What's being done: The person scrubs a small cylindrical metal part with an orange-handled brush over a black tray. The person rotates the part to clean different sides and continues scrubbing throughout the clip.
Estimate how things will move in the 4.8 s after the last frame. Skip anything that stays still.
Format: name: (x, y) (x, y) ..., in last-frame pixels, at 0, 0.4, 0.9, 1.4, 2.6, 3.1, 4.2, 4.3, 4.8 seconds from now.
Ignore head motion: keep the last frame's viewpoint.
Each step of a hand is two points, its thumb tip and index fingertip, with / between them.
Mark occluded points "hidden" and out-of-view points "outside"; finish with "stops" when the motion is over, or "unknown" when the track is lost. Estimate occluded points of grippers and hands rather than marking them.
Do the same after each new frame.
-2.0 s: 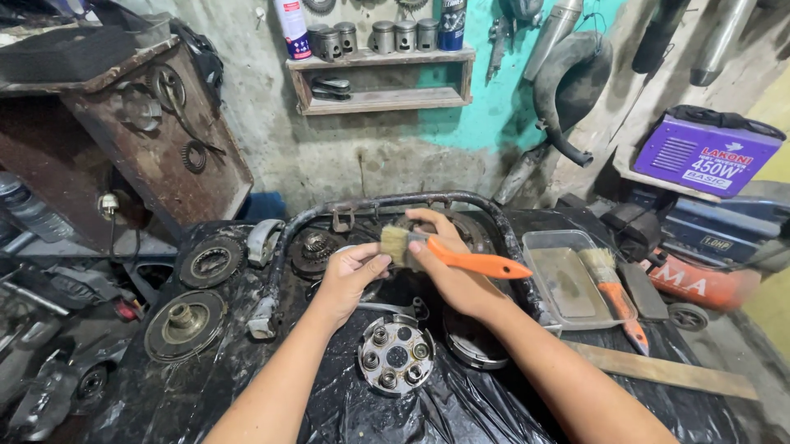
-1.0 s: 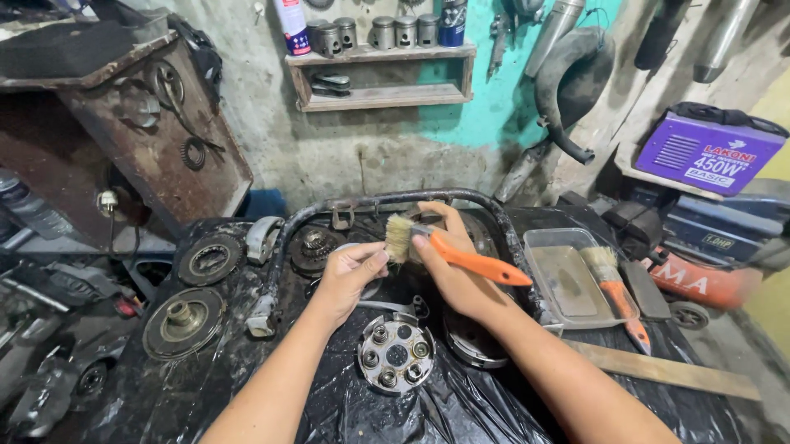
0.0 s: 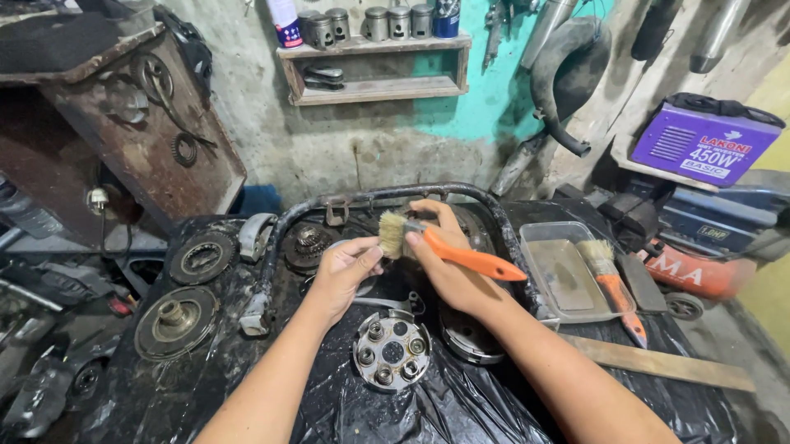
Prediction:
right hand: (413, 236)/(403, 230) (409, 240)/(408, 251) (405, 244)/(398, 253) (408, 239)/(410, 252) (413, 237)/(407, 242) (412, 239)/(407, 238) (416, 239)/(417, 256) (419, 235)/(411, 250) (410, 248)/(417, 266)

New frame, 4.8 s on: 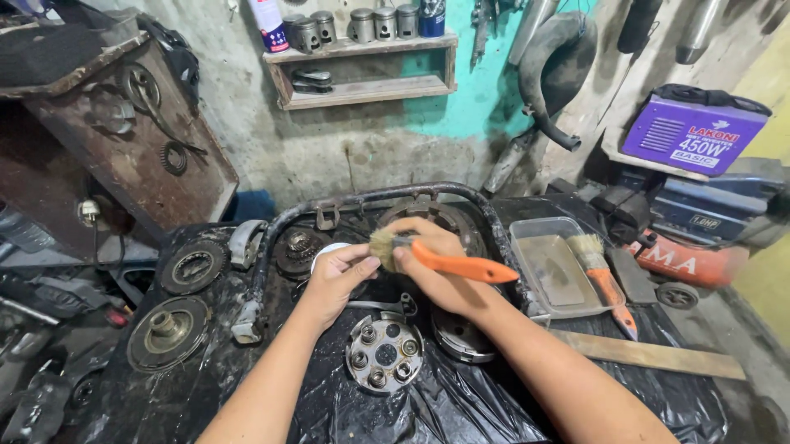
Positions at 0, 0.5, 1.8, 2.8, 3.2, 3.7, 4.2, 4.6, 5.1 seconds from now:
right hand: (397, 251)/(406, 269) (401, 243)/(406, 261) (411, 235)/(406, 249) (396, 244)/(403, 264) (401, 241)/(405, 257) (400, 243)/(390, 251) (399, 241)/(410, 264) (409, 237)/(403, 246) (408, 229)/(394, 225)

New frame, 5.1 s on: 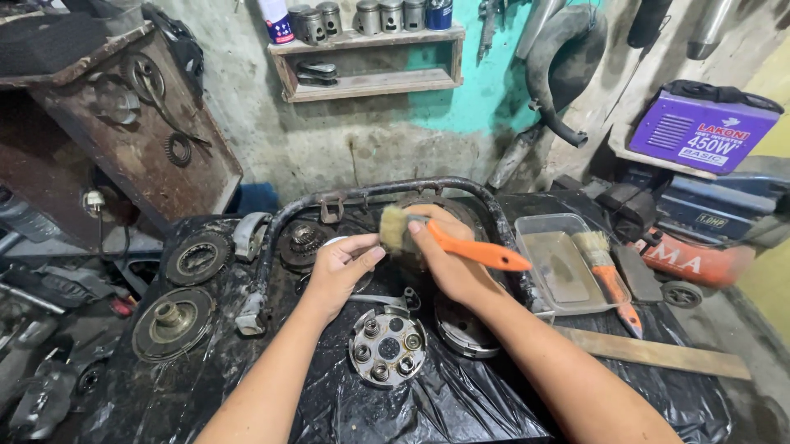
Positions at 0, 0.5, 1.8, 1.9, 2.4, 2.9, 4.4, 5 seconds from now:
orange-handled brush: (452, 244) (446, 243) (475, 240) (475, 240) (475, 240) (475, 240) (473, 238) (442, 262)
small cylindrical metal spring: (412, 342) (412, 342) (412, 342) (412, 342) (412, 342) (412, 342) (410, 334) (374, 253)
left hand: (382, 249)/(383, 235) (383, 252)/(383, 238) (388, 253)/(388, 240) (389, 258)/(390, 242) (405, 276)/(386, 270) (399, 271)/(392, 227) (415, 334)/(406, 330) (379, 268)/(371, 268)
right hand: (412, 221)/(398, 218) (409, 236)/(399, 228) (444, 213)/(431, 213) (444, 211)/(433, 215) (442, 211)/(432, 214) (440, 213)/(430, 215) (440, 211)/(430, 214) (403, 245)/(415, 265)

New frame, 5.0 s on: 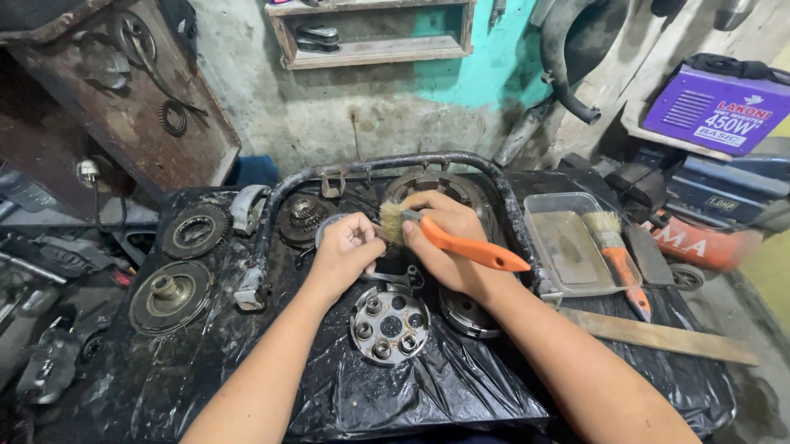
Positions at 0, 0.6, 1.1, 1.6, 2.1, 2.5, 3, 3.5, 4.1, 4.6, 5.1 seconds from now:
orange-handled brush: (448, 242) (424, 242) (448, 225) (451, 225) (459, 222) (460, 217) (454, 226) (451, 229) (449, 229) (452, 230) (448, 235)
small cylindrical metal spring: (377, 231) (377, 226) (386, 219) (384, 221) (389, 221) (391, 221) (391, 223) (382, 223) stops
left hand: (381, 246)/(373, 246) (380, 225)/(381, 211) (388, 232)/(387, 204) (389, 234)/(387, 202) (389, 232)/(390, 202) (390, 234)/(391, 201) (386, 228)/(387, 207) (380, 222)/(384, 203) stops
right hand: (408, 223)/(419, 244) (391, 235)/(415, 244) (410, 205)/(417, 226) (414, 205)/(418, 227) (421, 198)/(408, 206) (423, 194)/(412, 195) (417, 202)/(414, 216) (409, 212)/(416, 238) (407, 213)/(418, 237) (414, 210)/(412, 226) (408, 221)/(412, 235)

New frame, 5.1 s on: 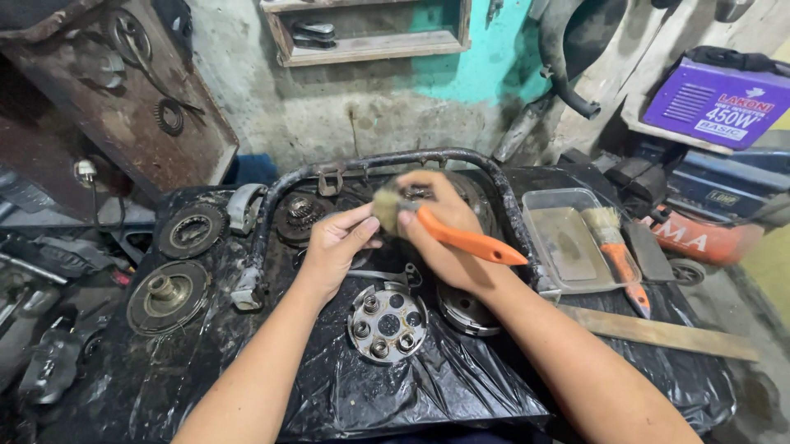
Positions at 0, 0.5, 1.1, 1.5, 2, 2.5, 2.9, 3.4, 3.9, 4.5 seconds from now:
right hand: (405, 219)/(409, 233) (409, 209)/(414, 220) (403, 213)/(406, 226) (410, 205)/(425, 220) (404, 219)/(401, 228) (407, 217)/(401, 226) (404, 222)/(415, 238) (401, 235)/(412, 249) (404, 233)/(414, 249) (405, 226)/(420, 243)

